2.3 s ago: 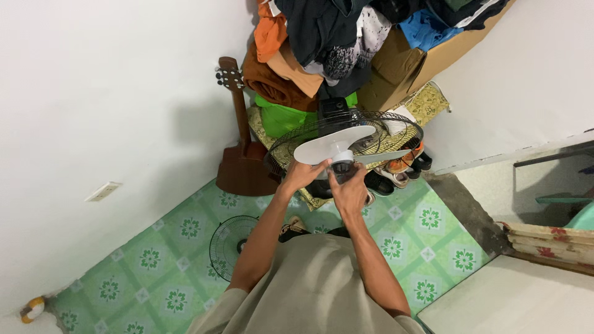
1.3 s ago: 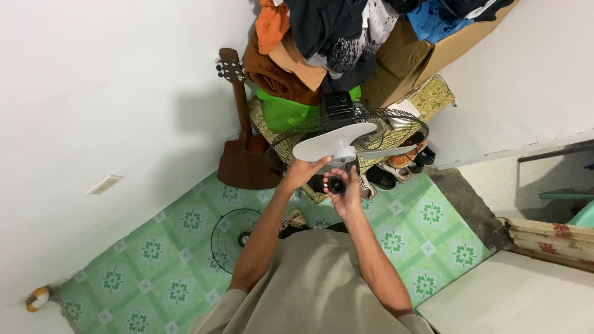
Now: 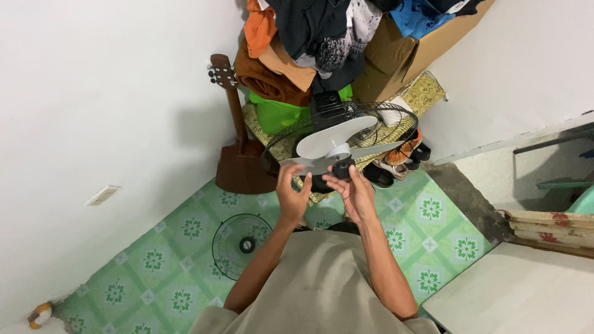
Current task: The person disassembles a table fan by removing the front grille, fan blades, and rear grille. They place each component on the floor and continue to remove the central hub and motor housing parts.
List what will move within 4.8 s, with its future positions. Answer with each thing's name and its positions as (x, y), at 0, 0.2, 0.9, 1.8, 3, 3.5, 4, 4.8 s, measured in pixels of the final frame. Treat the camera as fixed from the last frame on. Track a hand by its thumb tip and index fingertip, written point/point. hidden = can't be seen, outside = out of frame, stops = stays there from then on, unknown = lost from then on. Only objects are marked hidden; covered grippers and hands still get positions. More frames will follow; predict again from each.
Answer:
black blade cap knob: (343, 169) (341, 172) (332, 186) (295, 239) (278, 223) stops
left hand: (311, 175)/(303, 165) (328, 186)/(324, 170) (338, 200)/(328, 174) (289, 311)/(287, 307) (310, 310)/(307, 304) (269, 225)/(273, 219) (268, 219)/(277, 209) (331, 166)/(303, 143)
right hand: (353, 167)/(337, 165) (352, 169)/(336, 169) (344, 182)/(332, 177) (289, 241)/(296, 233) (304, 235)/(307, 226) (300, 207)/(296, 205) (309, 209)/(302, 201) (352, 168)/(358, 139)

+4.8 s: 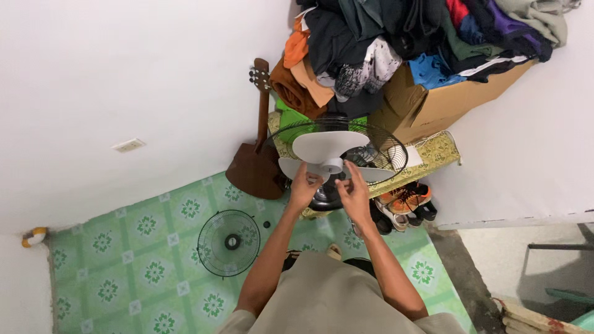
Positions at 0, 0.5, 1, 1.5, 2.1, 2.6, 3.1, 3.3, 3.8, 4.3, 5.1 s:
left hand: (323, 178)/(307, 157) (328, 177)/(322, 166) (327, 174)/(322, 167) (327, 176)/(320, 169) (331, 176)/(325, 169) (332, 179)/(326, 166) (329, 180)/(325, 171) (327, 176)/(323, 170) (329, 176)/(321, 176) (329, 175)/(322, 178) (328, 179)/(324, 165)
right hand: (337, 182)/(346, 162) (332, 182)/(343, 163) (333, 179)/(346, 165) (336, 182)/(349, 165) (389, 149)/(403, 132) (386, 148)/(394, 145) (380, 164)/(400, 154) (357, 186)/(359, 183) (334, 177)/(332, 174) (333, 177)/(331, 172) (341, 179)/(336, 171)

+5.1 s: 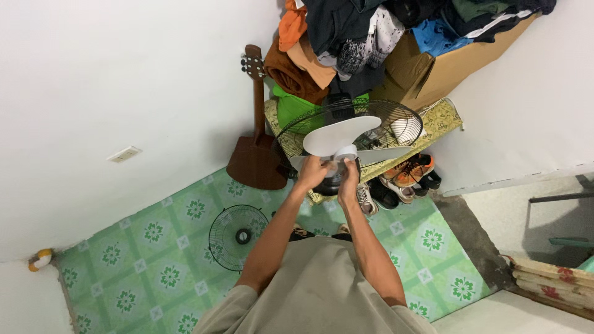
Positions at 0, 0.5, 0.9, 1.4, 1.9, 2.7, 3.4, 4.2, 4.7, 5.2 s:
white three-blade fan propeller: (345, 154) (346, 155) (346, 157) (346, 157) (348, 168) (351, 171) (341, 168) (351, 168) (361, 162) (327, 165)
left hand: (335, 161)/(330, 148) (327, 150)/(326, 140) (343, 154)/(344, 150) (348, 149)/(350, 153) (338, 142)/(337, 151) (291, 166)/(305, 170) (267, 152)/(294, 153) (276, 156)/(298, 159) (283, 160)/(297, 163) (294, 182)/(299, 178)
right hand: (349, 160)/(343, 152) (352, 153)/(345, 156) (352, 157)/(345, 160) (351, 159)/(344, 165) (364, 172)/(354, 175) (372, 188)/(351, 170) (382, 187)/(361, 168) (345, 196)/(367, 177) (364, 191)/(365, 195) (360, 191)/(362, 209)

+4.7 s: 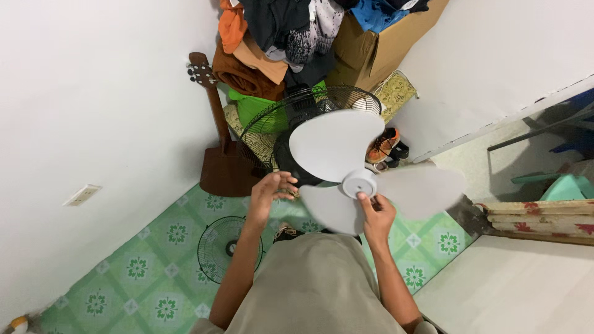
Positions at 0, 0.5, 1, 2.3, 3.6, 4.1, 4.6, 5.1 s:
white three-blade fan propeller: (359, 186) (342, 190) (246, 272) (235, 298) (229, 298) stops
left hand: (275, 175)/(290, 175) (289, 195)/(293, 189) (296, 275)/(287, 256) (264, 297)/(262, 299) (290, 294)/(293, 292) (274, 289)/(274, 283) (253, 258)/(251, 249) (275, 188)/(270, 178)
right hand: (361, 194)/(362, 198) (357, 195)/(361, 212) (300, 260)/(297, 251) (314, 288)/(316, 290) (307, 284)/(306, 286) (273, 275)/(274, 273) (300, 235)/(298, 228) (317, 166)/(310, 159)

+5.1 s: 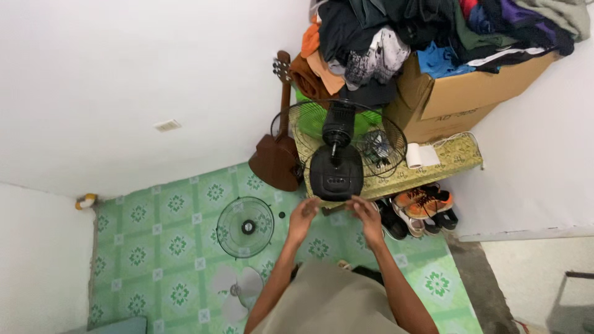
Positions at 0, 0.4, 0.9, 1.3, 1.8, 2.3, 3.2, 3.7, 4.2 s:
black wire rear fan grille: (340, 137) (340, 137) (340, 137) (340, 137) (340, 137) (364, 143) stops
left hand: (317, 208)/(315, 198) (333, 164)/(334, 157) (336, 151)/(339, 145) (337, 151)/(339, 146) (312, 133)/(304, 109) (301, 132)/(310, 121) stops
right hand: (357, 204)/(353, 196) (363, 176)/(357, 171) (366, 154)/(352, 156) (364, 150)/(348, 156) (353, 150)/(347, 158) (350, 148)/(348, 158) (358, 153)/(356, 160) (347, 157)/(362, 157) (363, 157)/(357, 158)

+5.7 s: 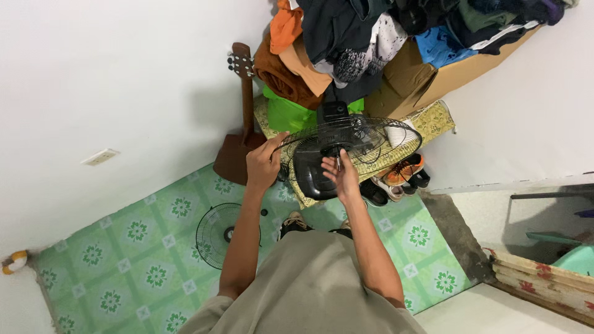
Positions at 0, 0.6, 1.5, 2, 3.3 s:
right hand: (344, 151)/(330, 157) (326, 158)/(346, 154) (323, 156)/(348, 151) (334, 146)/(342, 152) (352, 148)/(329, 156)

